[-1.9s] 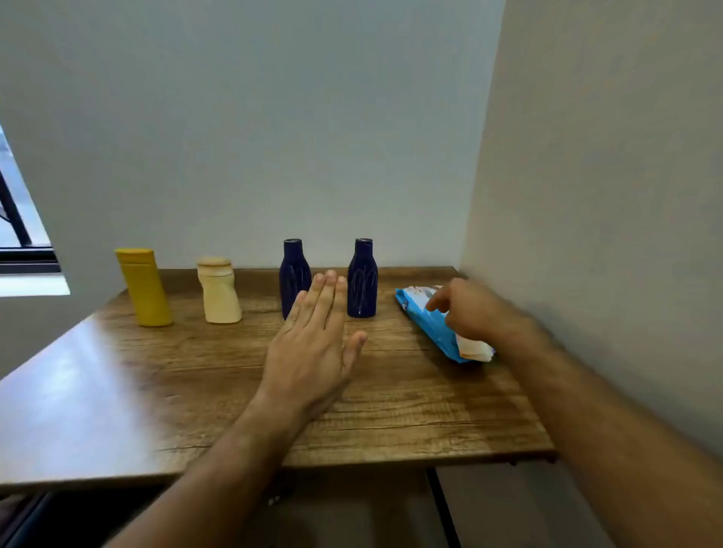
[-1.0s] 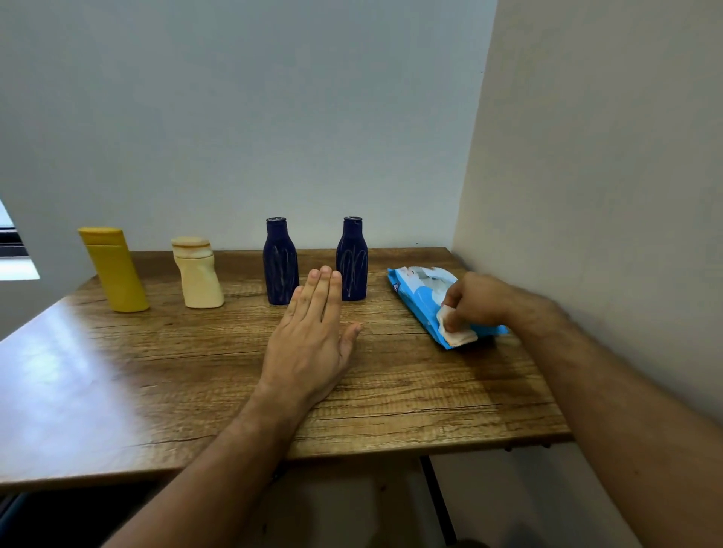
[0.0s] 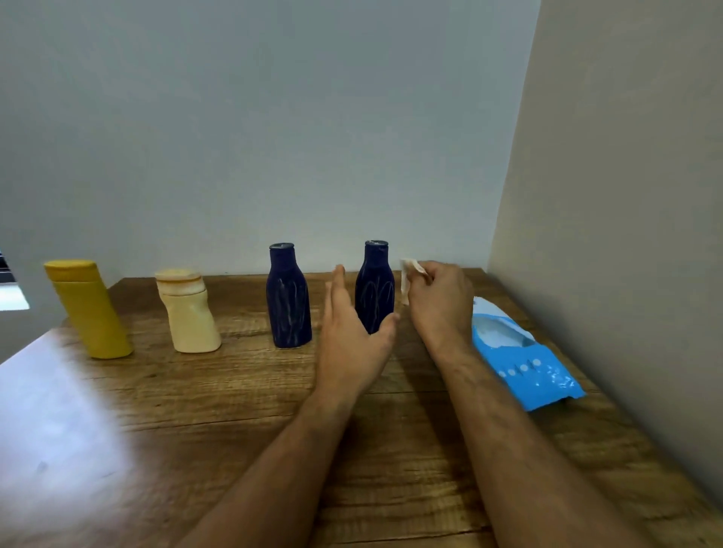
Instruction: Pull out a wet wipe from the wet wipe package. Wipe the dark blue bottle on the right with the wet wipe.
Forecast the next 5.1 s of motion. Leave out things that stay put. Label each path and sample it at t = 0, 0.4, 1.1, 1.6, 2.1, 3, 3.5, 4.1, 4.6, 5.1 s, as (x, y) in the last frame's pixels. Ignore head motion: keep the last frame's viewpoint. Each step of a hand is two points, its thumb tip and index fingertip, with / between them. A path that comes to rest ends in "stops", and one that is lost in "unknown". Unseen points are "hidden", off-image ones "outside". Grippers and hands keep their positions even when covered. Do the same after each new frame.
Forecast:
white wet wipe: (410, 277) (398, 288) (330, 332) (307, 330) (270, 383) (271, 342) (263, 353) (269, 338) (251, 371) (252, 400)
dark blue bottle: (375, 287) (373, 303) (272, 362) (261, 366) (259, 360) (264, 360) (257, 361) (263, 369) (259, 363) (248, 353)
left hand: (397, 314)/(339, 261) (371, 285)/(368, 272) (264, 322)/(280, 325) (244, 320)/(287, 331) (235, 316)/(278, 325) (245, 317)/(285, 322) (236, 316)/(282, 322) (248, 321)/(289, 329) (236, 317)/(284, 331) (220, 311)/(266, 318)
right hand: (415, 262)/(408, 279) (391, 284)/(383, 290) (329, 325)/(332, 297) (305, 315)/(305, 317) (277, 382)/(267, 377) (277, 341)/(272, 328) (272, 352)/(262, 334) (280, 347)/(263, 315) (264, 372)/(247, 353) (267, 397)/(241, 385)

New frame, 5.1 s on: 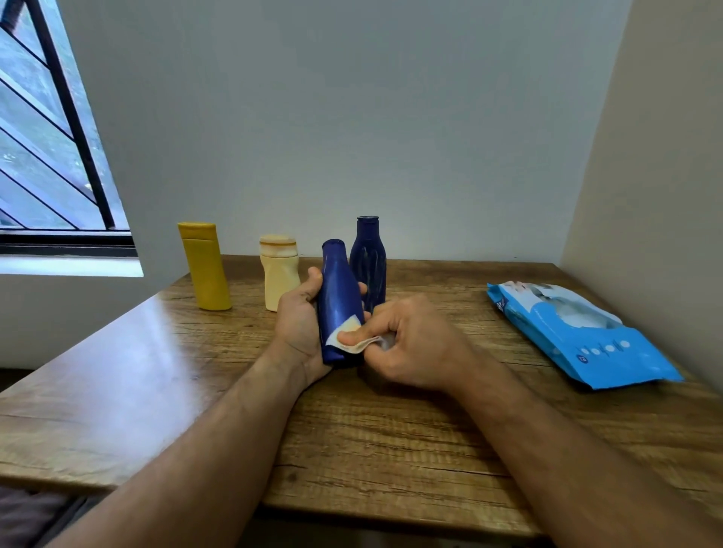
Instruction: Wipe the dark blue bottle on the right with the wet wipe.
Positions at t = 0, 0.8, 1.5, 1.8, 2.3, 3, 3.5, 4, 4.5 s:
white wet wipe: (349, 336) (351, 304) (350, 344) (357, 293) (365, 280) (371, 272) (370, 277) (375, 268) (367, 276)
dark blue bottle: (339, 304) (349, 316) (346, 300) (353, 307) (355, 315) (358, 313) (357, 308) (359, 305) (354, 309)
left hand: (316, 265)/(353, 277) (334, 278)/(368, 287) (321, 267)/(358, 274) (333, 269)/(372, 279) (343, 270)/(377, 279) (358, 272)/(376, 274) (347, 271)/(378, 279) (343, 263)/(378, 273) (339, 270)/(361, 267)
right hand: (357, 342)/(334, 329) (362, 317)/(337, 296) (355, 347)/(332, 340) (368, 305)/(344, 283) (375, 293)/(356, 265) (383, 293)/(362, 258) (379, 293)/(359, 263) (384, 273)/(368, 249) (373, 284)/(361, 260)

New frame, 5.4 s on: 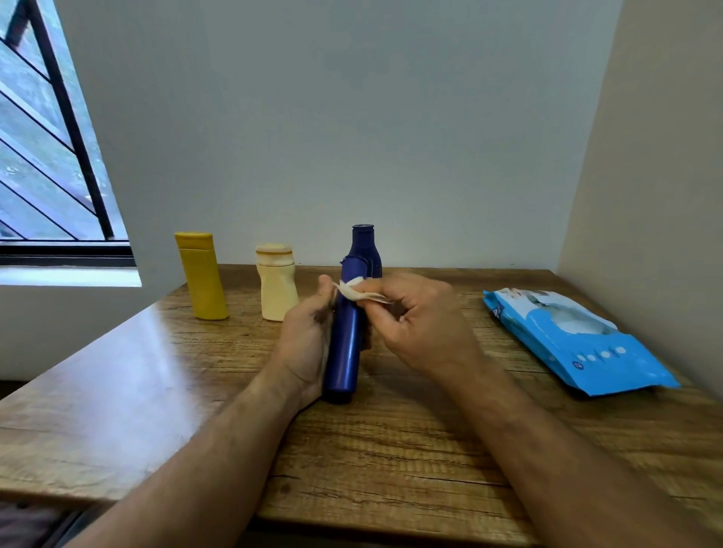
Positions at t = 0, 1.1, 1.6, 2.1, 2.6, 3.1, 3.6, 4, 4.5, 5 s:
white wet wipe: (357, 292) (339, 314) (360, 284) (355, 299) (358, 305) (357, 289) (375, 267) (386, 264) (389, 262) (380, 257)
dark blue bottle: (345, 332) (333, 331) (354, 320) (352, 313) (348, 308) (350, 316) (359, 319) stops
left hand: (329, 281)/(371, 290) (340, 291)/(370, 304) (354, 286)/(379, 285) (337, 276)/(379, 289) (330, 273)/(372, 284) (336, 276)/(373, 290) (364, 284)/(381, 297) (344, 283)/(376, 293) (344, 281)/(374, 288) (337, 278)/(372, 294)
right hand: (360, 298)/(349, 283) (342, 318)/(329, 308) (371, 296)/(351, 266) (366, 307)/(347, 280) (367, 305)/(349, 283) (362, 296)/(350, 270) (382, 283)/(378, 250) (389, 275)/(387, 251) (395, 272)/(392, 263) (390, 271)/(381, 247)

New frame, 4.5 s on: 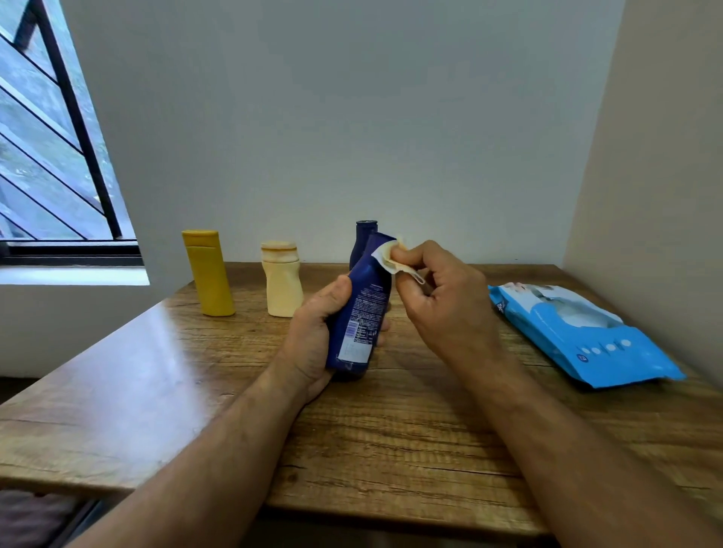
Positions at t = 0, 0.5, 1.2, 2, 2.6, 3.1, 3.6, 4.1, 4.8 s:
white wet wipe: (393, 258) (384, 253) (387, 265) (341, 328) (352, 333) (361, 330) (375, 270) (377, 262) (382, 269)
dark blue bottle: (361, 307) (363, 311) (357, 305) (332, 292) (328, 284) (331, 284) (358, 306) (359, 306) (360, 316)
left hand: (349, 276)/(378, 284) (341, 274)/(376, 290) (332, 271)/(364, 280) (310, 266)/(340, 266) (305, 272)/(321, 257) (306, 272)/(326, 257) (349, 289)/(364, 259) (342, 281)/(372, 281) (378, 310)/(384, 297)
right hand: (399, 267)/(395, 259) (394, 266)/(385, 243) (388, 270)/(383, 266) (349, 338)/(336, 324) (356, 335)/(345, 331) (367, 332)/(355, 329) (387, 278)/(375, 260) stops

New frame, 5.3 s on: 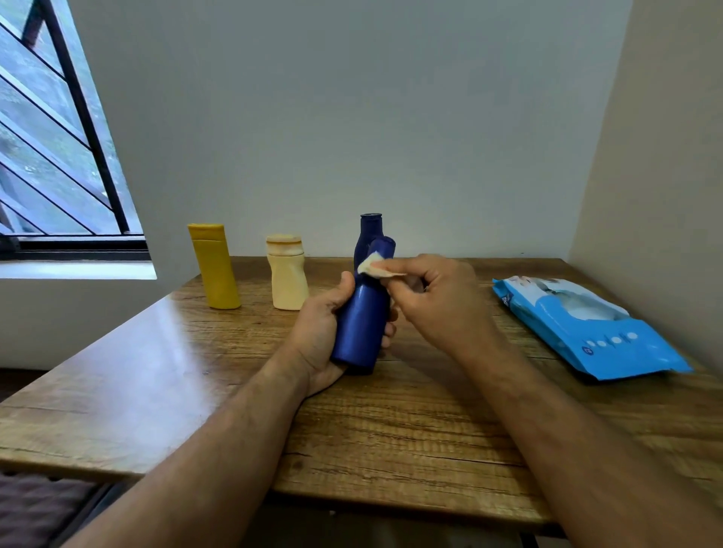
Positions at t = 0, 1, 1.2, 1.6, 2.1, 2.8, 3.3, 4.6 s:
white wet wipe: (375, 267) (389, 271) (388, 264) (395, 263) (406, 259) (401, 268) (398, 263) (374, 253)
dark blue bottle: (364, 307) (366, 283) (374, 281) (381, 289) (387, 294) (372, 304) (372, 312) (352, 274)
left hand: (352, 269)/(389, 288) (384, 291)/(371, 262) (392, 296)/(375, 255) (401, 312)/(368, 247) (407, 315)/(378, 259) (409, 318)/(377, 266) (373, 303)/(393, 284) (368, 285)/(365, 259)
right hand: (384, 274)/(372, 257) (395, 271)/(392, 250) (396, 272)/(395, 249) (406, 271)/(402, 250) (416, 269)/(410, 246) (405, 270)/(396, 256) (401, 270)/(396, 257) (384, 259)/(375, 243)

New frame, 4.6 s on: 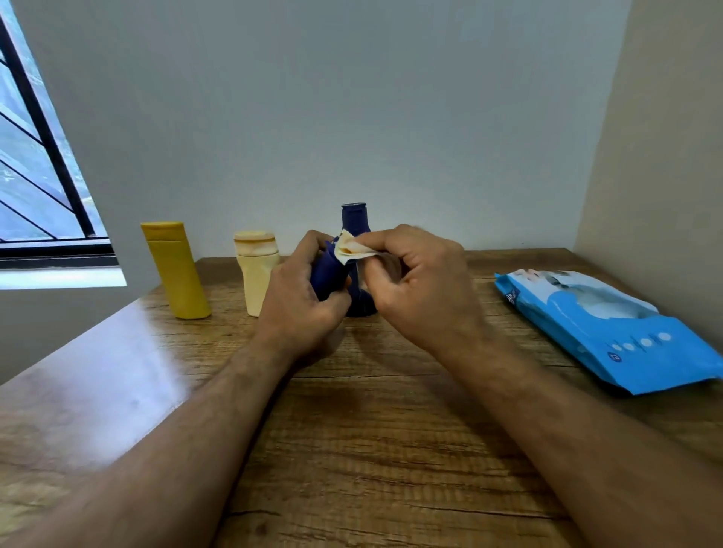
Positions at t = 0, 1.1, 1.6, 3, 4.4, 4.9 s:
white wet wipe: (352, 249) (349, 269) (366, 260) (386, 246) (395, 246) (397, 222)
dark blue bottle: (329, 275) (330, 281) (333, 268) (349, 263) (357, 268) (355, 294)
left hand: (349, 287)/(344, 256) (342, 294)/(338, 260) (349, 284)/(325, 242) (387, 284)/(336, 232) (386, 286)/(357, 250) (364, 265)/(353, 243)
right hand: (365, 255)/(352, 236) (364, 273)/(354, 258) (381, 253)/(364, 235) (394, 239)/(377, 238) (401, 239)/(384, 235) (407, 222)/(393, 203)

